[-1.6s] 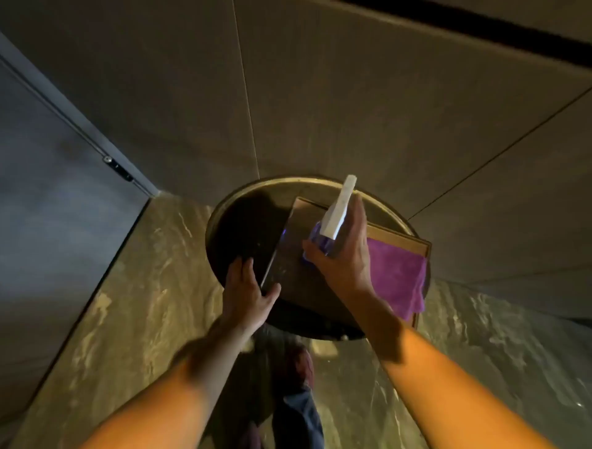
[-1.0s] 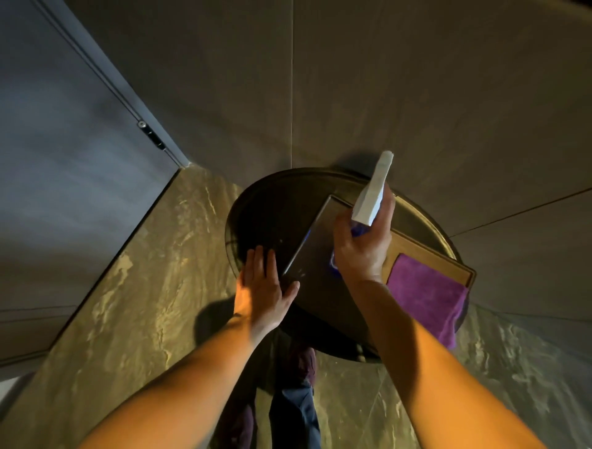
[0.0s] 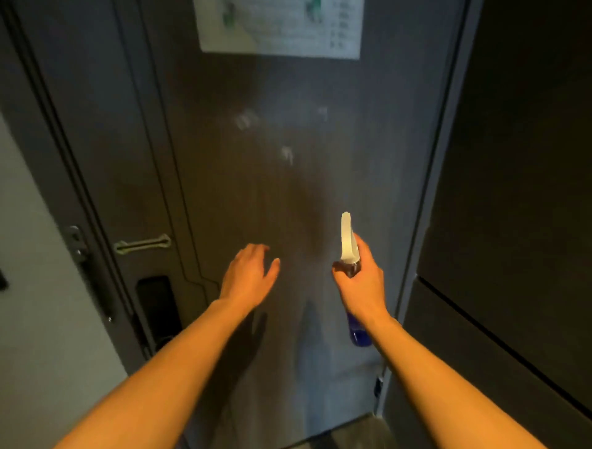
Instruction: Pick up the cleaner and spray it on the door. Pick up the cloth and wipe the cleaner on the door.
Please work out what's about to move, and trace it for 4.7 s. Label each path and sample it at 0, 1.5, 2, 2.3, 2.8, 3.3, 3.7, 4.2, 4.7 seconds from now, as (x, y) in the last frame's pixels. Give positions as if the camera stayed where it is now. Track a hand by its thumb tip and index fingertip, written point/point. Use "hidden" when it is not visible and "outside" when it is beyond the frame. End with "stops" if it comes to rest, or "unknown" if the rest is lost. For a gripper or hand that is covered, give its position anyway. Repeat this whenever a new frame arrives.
spray bottle with white trigger and blue liquid: (354, 287) (299, 208) (295, 223) (294, 217) (328, 263) (481, 437) outside outside outside
left hand: (277, 259)/(265, 253) (225, 167)/(205, 131) (227, 168)/(206, 129) (227, 168)/(207, 130) (265, 215)/(257, 191) (395, 417)/(378, 386) outside outside outside
right hand: (335, 268)/(346, 231) (287, 181)/(289, 163) (279, 198)/(283, 179) (279, 193)/(282, 176) (319, 231)/(328, 212) (464, 401)/(490, 380) outside outside outside

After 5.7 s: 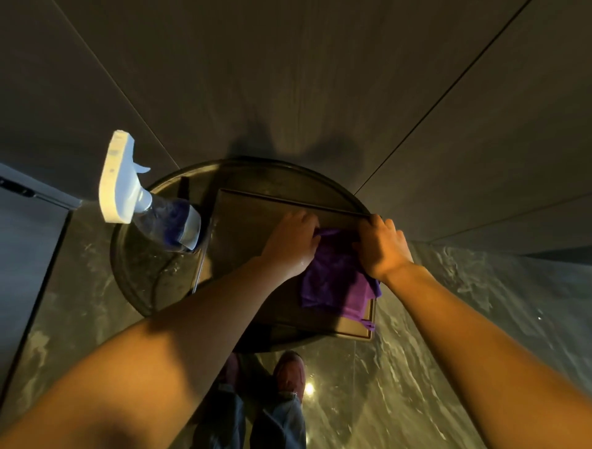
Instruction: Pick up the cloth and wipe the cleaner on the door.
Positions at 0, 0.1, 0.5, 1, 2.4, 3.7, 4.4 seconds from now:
purple cloth: (339, 274) (340, 276) (313, 323) hidden hidden hidden hidden
left hand: (319, 235)/(317, 229) (321, 237)/(320, 234) (269, 265)/(269, 266) unknown
right hand: (355, 242)/(358, 233) (359, 244)/(362, 235) (356, 243)/(344, 235) unknown

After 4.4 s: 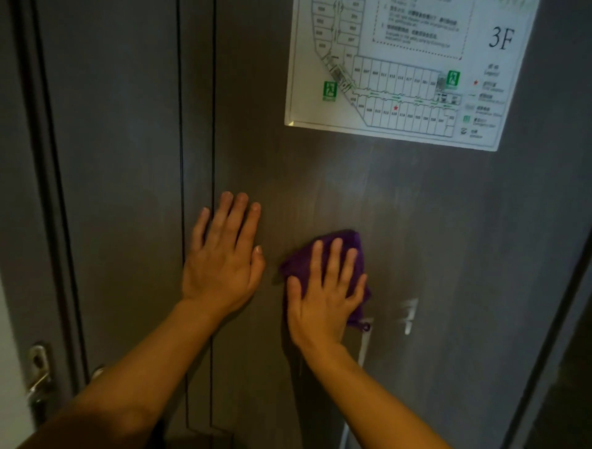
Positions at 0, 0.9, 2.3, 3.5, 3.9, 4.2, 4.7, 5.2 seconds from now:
purple cloth: (327, 275) (424, 305) (304, 379) outside outside outside outside outside
left hand: (255, 244)/(248, 200) (255, 297)/(245, 257) (253, 312)/(245, 281) outside outside outside outside outside
right hand: (295, 278)/(325, 244) (398, 318)/(406, 283) (276, 397)/(277, 364) outside/(333, 437) outside outside outside (347, 437)/(374, 420)

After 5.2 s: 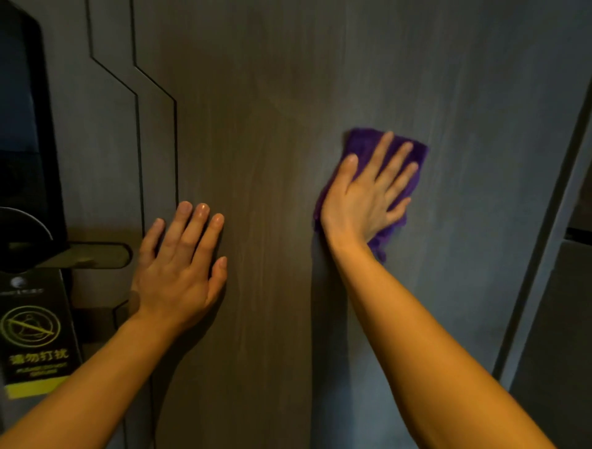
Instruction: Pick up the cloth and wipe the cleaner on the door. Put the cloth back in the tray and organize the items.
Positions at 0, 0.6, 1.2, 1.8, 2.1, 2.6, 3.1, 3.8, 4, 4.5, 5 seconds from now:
purple cloth: (373, 187) (299, 272) (355, 322) hidden hidden hidden hidden hidden hidden hidden hidden
left hand: (219, 252)/(210, 211) (213, 253)/(202, 213) (281, 308)/(273, 315) unknown
right hand: (352, 160)/(389, 139) (269, 292)/(273, 253) (341, 323)/(338, 296) unknown

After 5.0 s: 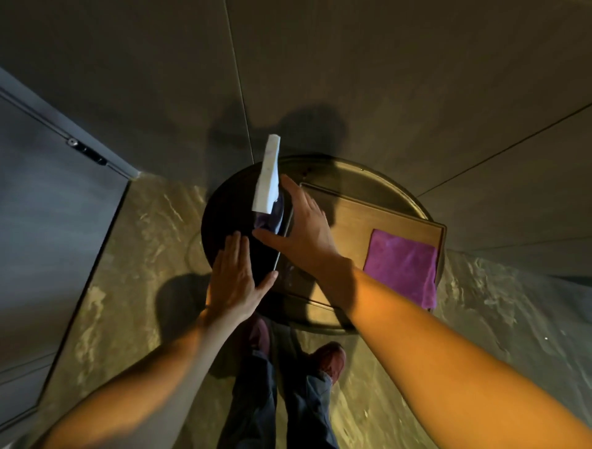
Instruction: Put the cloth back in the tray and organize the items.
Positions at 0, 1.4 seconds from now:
spray bottle with white trigger and blue liquid: (268, 204) (344, 227)
right hand: (255, 231)/(285, 178) (317, 249)/(340, 218)

